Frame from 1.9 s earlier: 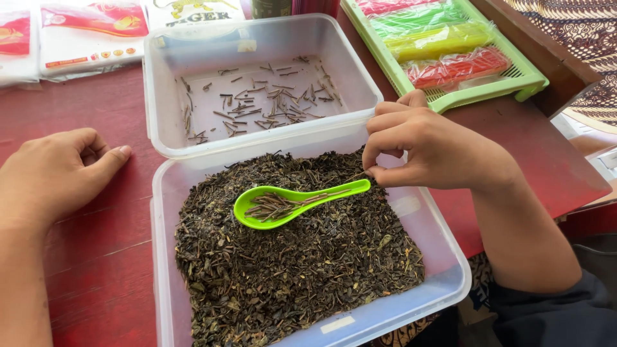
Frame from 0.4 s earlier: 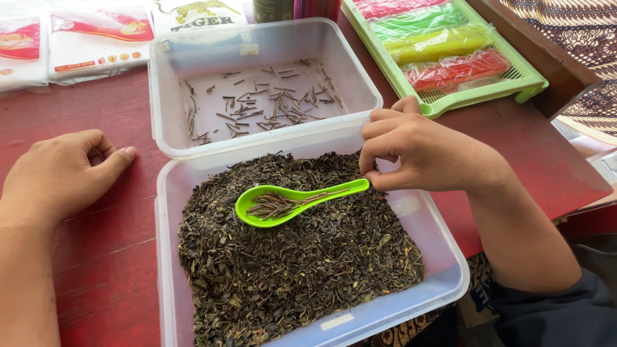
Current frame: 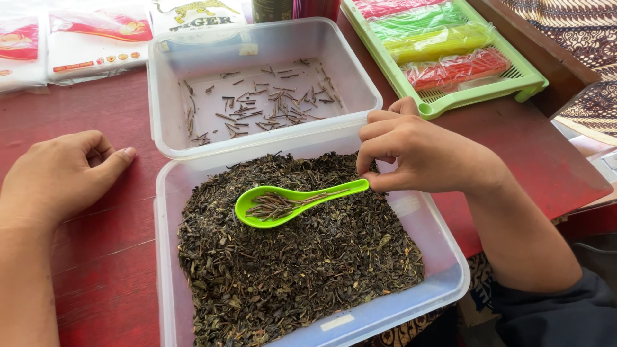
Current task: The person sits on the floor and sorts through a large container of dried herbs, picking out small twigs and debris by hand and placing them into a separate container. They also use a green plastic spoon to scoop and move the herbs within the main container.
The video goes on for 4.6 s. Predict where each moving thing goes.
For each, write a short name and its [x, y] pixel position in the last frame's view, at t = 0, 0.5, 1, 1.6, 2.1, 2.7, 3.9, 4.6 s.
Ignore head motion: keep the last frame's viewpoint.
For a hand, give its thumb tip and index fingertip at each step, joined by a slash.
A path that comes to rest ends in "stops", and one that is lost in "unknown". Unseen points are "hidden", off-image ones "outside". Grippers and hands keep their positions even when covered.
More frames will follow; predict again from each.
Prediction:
thin brown twig: hidden hidden hidden [345, 171] [360, 156] [342, 176] [291, 199] [299, 200]
right hand: [364, 179]/[372, 183] [359, 184]/[367, 183] [364, 176]/[371, 181] [360, 164]/[371, 174] [377, 151]/[385, 158] [359, 163]/[377, 179] [303, 188]/[319, 194] [311, 190]/[326, 196]

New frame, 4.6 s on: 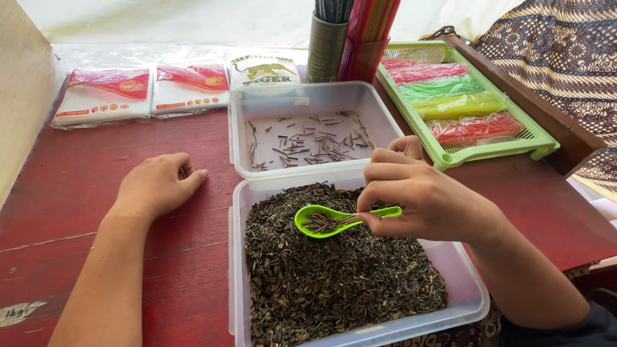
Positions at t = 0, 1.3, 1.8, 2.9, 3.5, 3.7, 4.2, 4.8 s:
thin brown twig: [347, 218] [411, 198] hidden hidden [385, 210] [400, 206] [432, 176] hidden
left hand: [204, 173]/[185, 186] [365, 208]/[349, 211] [411, 226]/[407, 217] [388, 226]/[381, 228] [377, 208]/[369, 210] [328, 186]/[323, 186] [198, 117]/[190, 145] [196, 126]/[189, 154]
right hand: [357, 211]/[369, 217] [423, 189]/[440, 193] [437, 203]/[455, 213] [401, 222]/[404, 221] [405, 212]/[398, 212] [417, 204]/[413, 206] [446, 171]/[439, 172] [398, 219]/[407, 221]

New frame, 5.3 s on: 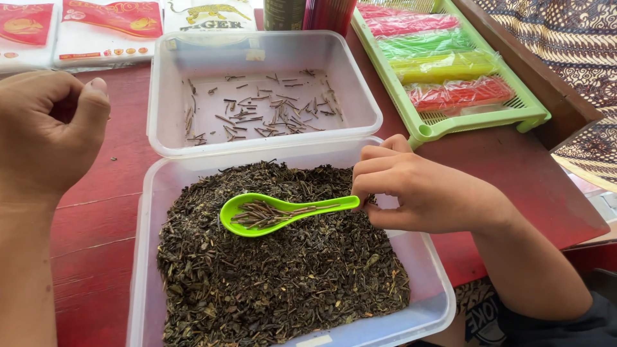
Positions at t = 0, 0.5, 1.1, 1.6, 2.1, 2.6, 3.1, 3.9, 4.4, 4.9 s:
left hand: [96, 80]/[79, 132] [101, 85]/[89, 130] [107, 88]/[94, 131] [103, 92]/[94, 129] [80, 102]/[79, 133] [83, 98]/[88, 131] [92, 103]/[94, 132] [87, 101]/[91, 130] [88, 102]/[90, 128] [91, 102]/[92, 122]
right hand: [365, 206]/[373, 210] [357, 224]/[354, 234] [354, 220]/[362, 222] [355, 220]/[372, 222] [360, 200]/[361, 201] [343, 192]/[353, 187] [336, 207]/[332, 207] [325, 216]/[331, 212] [326, 217]/[334, 214] [331, 212]/[343, 212]

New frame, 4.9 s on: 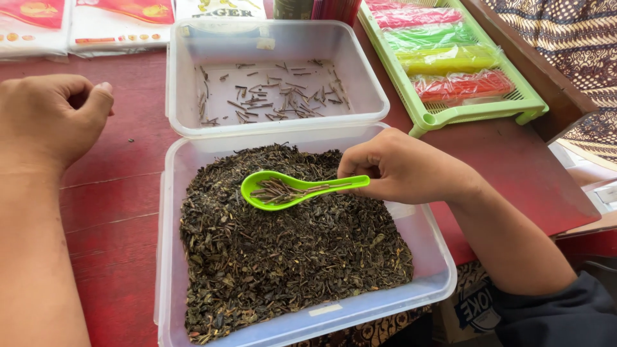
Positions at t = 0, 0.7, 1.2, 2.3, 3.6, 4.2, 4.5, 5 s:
right hand: [339, 192]/[350, 192] [343, 196]/[353, 195] [344, 204]/[362, 198] [346, 185]/[351, 182] [345, 194]/[351, 190] [352, 189]/[354, 184] [357, 181]/[361, 177] [355, 183]/[360, 180]

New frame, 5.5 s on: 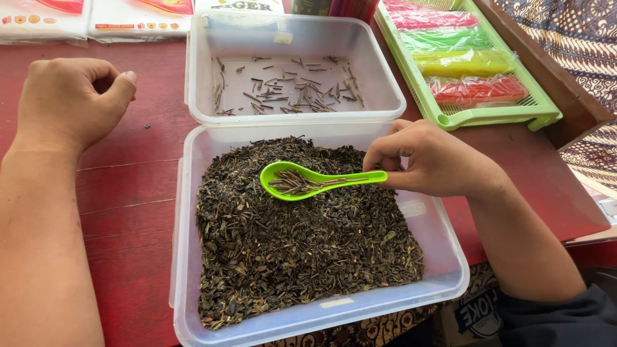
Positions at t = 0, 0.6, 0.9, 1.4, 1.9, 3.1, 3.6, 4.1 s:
thin brown twig: hidden hidden hidden hidden hidden [390, 157] [389, 170] [387, 170]
right hand: [367, 181]/[373, 179] [368, 181]/[370, 177] [366, 182]/[369, 177] [361, 184]/[368, 178] [367, 177]/[375, 173] [403, 163]/[417, 154] [405, 173]/[416, 164] [403, 171]/[414, 164]

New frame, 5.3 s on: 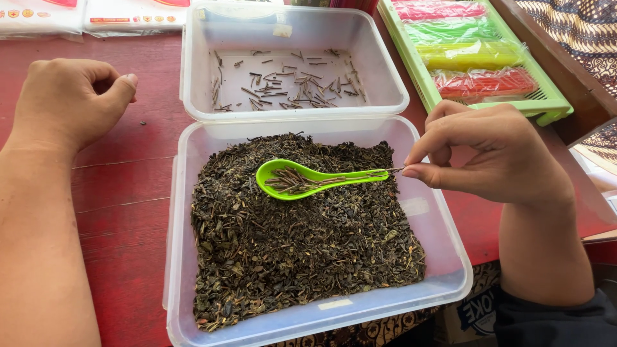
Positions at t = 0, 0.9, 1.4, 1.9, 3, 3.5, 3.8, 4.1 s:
green plastic spoon: [309, 179] [309, 179] [309, 179] [309, 179] [309, 179] [309, 179] [349, 206] [351, 207]
thin brown twig: [387, 171] [386, 172] [386, 173] [370, 155] [344, 181] [371, 165] [383, 156] [382, 154]
left hand: [128, 78]/[128, 95] [128, 78]/[128, 97] [129, 78]/[127, 95] [128, 73]/[123, 95] [255, 127]/[239, 143] [309, 174]/[304, 170] [311, 195]/[325, 193] [313, 197]/[322, 196]
right hand: [404, 176]/[413, 166] [404, 175]/[412, 168] [402, 177]/[411, 168] [395, 153]/[401, 157] [367, 173]/[376, 179] [393, 161]/[397, 167] [407, 150]/[407, 157] [403, 151]/[405, 156]

